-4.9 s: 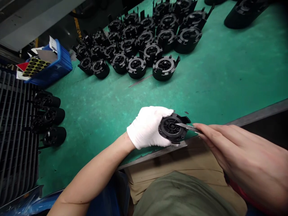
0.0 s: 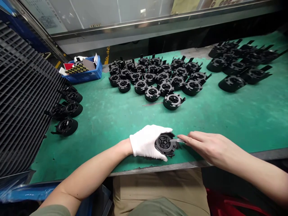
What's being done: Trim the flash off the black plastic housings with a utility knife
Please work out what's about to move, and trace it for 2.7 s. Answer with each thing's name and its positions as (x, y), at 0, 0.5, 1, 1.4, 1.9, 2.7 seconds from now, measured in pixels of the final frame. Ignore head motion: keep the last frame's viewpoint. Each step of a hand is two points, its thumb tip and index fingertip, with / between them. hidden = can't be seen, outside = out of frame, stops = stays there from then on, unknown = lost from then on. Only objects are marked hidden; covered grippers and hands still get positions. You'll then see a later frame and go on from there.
right hand: (193, 141)/(178, 138) (193, 135)/(176, 138) (193, 131)/(174, 133) (191, 131)/(173, 134) (195, 136)/(172, 135) (201, 145)/(172, 139)

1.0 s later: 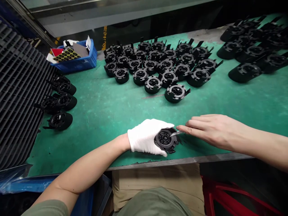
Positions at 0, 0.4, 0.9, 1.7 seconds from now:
metal utility knife: (178, 133) (178, 133) (177, 133) (178, 139)
right hand: (195, 126)/(175, 127) (193, 125)/(174, 128) (198, 131)/(173, 130) (203, 140)/(173, 134)

